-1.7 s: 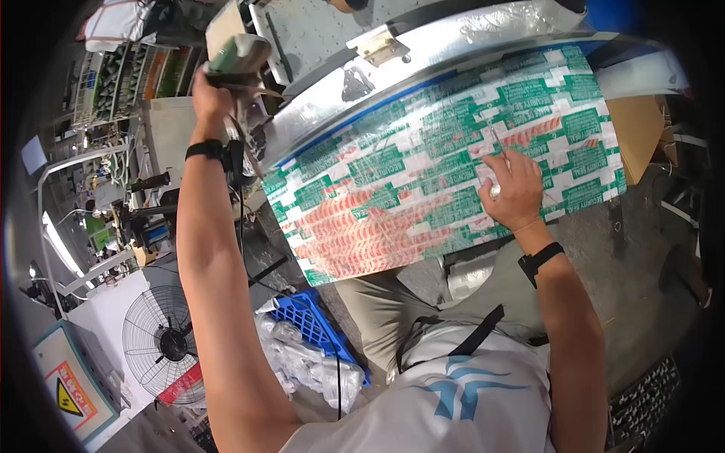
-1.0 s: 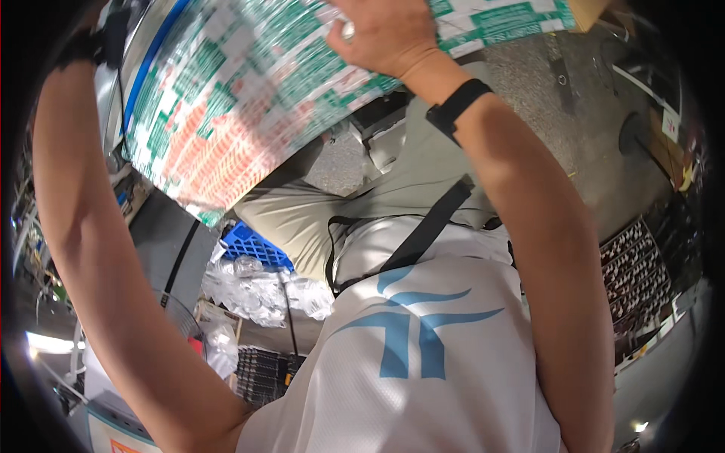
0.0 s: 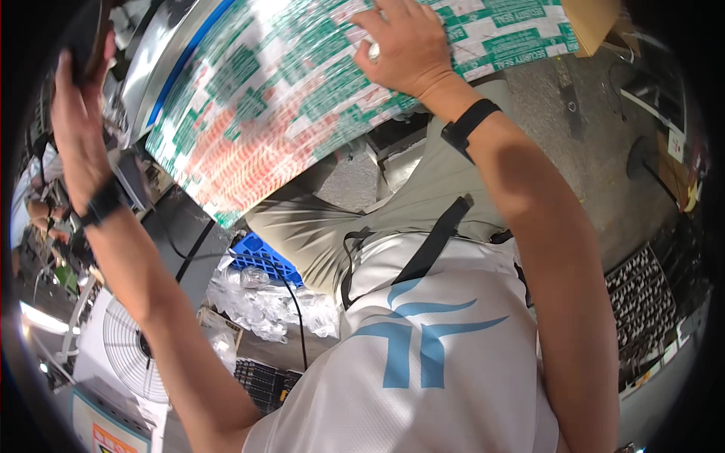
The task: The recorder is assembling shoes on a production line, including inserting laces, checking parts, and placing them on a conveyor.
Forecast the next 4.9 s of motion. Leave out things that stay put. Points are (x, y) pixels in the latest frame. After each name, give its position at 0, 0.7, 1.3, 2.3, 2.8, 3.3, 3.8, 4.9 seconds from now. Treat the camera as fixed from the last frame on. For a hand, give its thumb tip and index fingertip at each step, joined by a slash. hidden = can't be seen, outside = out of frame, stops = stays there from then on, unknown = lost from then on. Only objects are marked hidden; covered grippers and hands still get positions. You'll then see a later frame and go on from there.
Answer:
brown lace-up shoe on green last: (88, 36) (206, 185) (236, 161) (257, 152) (249, 166) (252, 169) (262, 160) (254, 171)
awl with white wrapped handle: (374, 51) (374, 26) (364, 34) (390, 37) (322, 155) (305, 162) (321, 171) (308, 174)
right hand: (368, 40)/(361, 25) (359, 26)/(353, 9) (357, 34)/(353, 19) (382, 55)/(375, 25) (307, 162)/(292, 153) (291, 174)/(270, 156) (308, 184)/(287, 162) (296, 185)/(276, 172)

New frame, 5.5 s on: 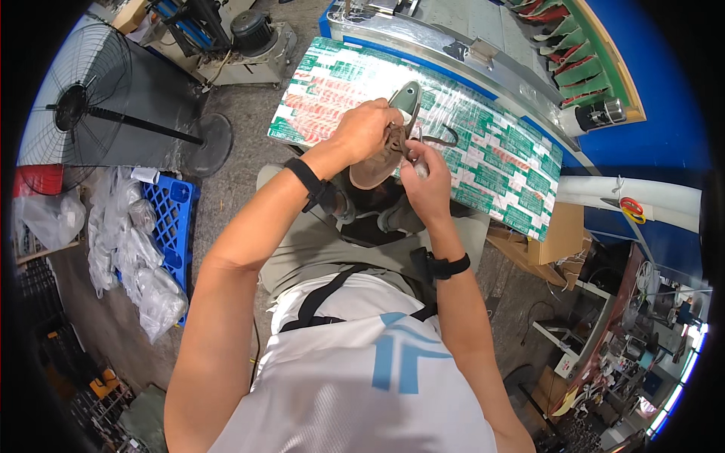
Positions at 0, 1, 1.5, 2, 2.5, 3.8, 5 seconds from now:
awl with white wrapped handle: (419, 166) (393, 170) (410, 166) (462, 167) (528, 203) (364, 169) (402, 191)
left hand: (384, 128)/(394, 122) (375, 130)/(383, 123) (385, 129)/(389, 123) (392, 109)/(389, 113) (345, 7)/(338, 5) (400, 122)/(420, 96) (402, 117)/(417, 91)
right hand: (403, 164)/(409, 144) (396, 151)/(392, 145) (395, 161)/(399, 157) (473, 150)/(467, 146) (550, 194)/(545, 184) (355, 171)/(365, 137) (391, 188)/(411, 153)

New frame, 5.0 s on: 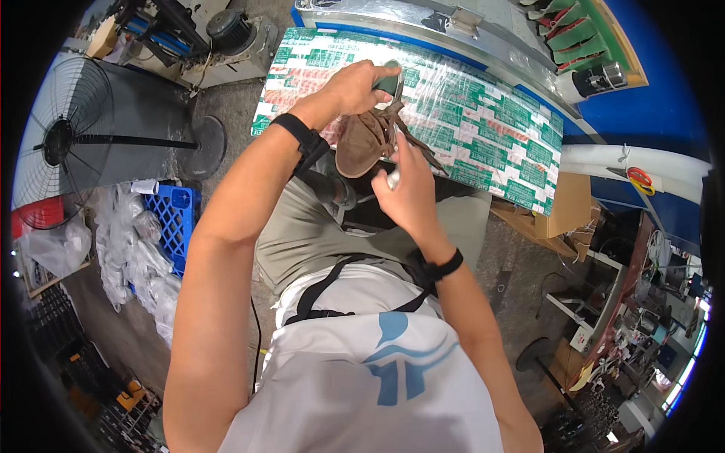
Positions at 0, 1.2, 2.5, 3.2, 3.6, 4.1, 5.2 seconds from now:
brown lace-up shoe on green last: (369, 129) (369, 126) (355, 38) outside outside hidden hidden
awl with white wrapped handle: (393, 178) (391, 182) (469, 160) (469, 155) (468, 152) (469, 151) (483, 152)
left hand: (387, 99)/(401, 71) (381, 100)/(393, 75) (359, 52)/(354, 27) (563, 147)/(612, 129) (641, 356)/(652, 315) (433, 145)/(449, 113) (309, 109)/(292, 86)
right hand: (381, 176)/(399, 137) (378, 180)/(395, 142) (468, 157)/(492, 130) (468, 158)/(492, 134) (464, 146)/(489, 122) (466, 143)/(497, 125) (475, 143)/(498, 122)

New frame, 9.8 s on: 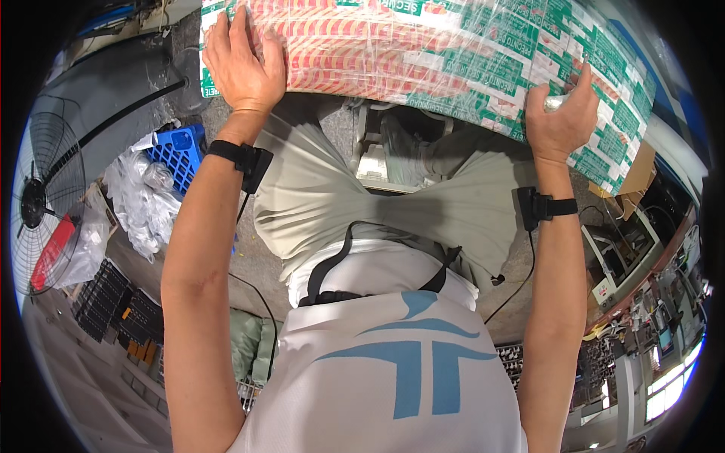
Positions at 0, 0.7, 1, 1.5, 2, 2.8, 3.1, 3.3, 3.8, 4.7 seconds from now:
awl with white wrapped handle: (555, 102) (551, 102) (546, 102) (544, 98) (544, 98) (523, 86) (511, 70) hidden hidden (581, 127)
right hand: (544, 83)/(583, 63) (543, 84)/(583, 63) (543, 83)/(581, 63) (541, 82)/(578, 62) (539, 81)/(575, 60) (532, 84)/(578, 66) (521, 68)/(564, 50) (508, 54)/(555, 42) (511, 85)/(555, 69) unknown

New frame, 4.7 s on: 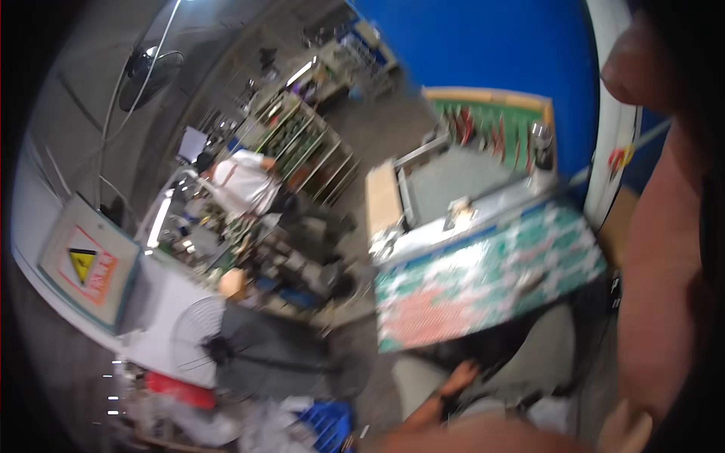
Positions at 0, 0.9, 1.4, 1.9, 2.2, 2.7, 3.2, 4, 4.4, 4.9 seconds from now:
left hand: (480, 367)/(480, 365) (480, 365)/(479, 361) (480, 365)/(478, 363) (476, 368)/(475, 365) (483, 364)/(481, 362) (481, 374)/(480, 370) (476, 364)/(477, 364) (422, 314)/(417, 305) (403, 311)/(388, 303) (397, 313)/(381, 304)
right hand: (589, 218)/(626, 30) (492, 308)/(494, 188) (495, 309)/(460, 199) (476, 328)/(420, 249) (490, 335)/(431, 256) (464, 353)/(466, 342) (490, 354)/(492, 352) (480, 364)/(480, 361) (484, 227)/(486, 225) (501, 162)/(498, 152)

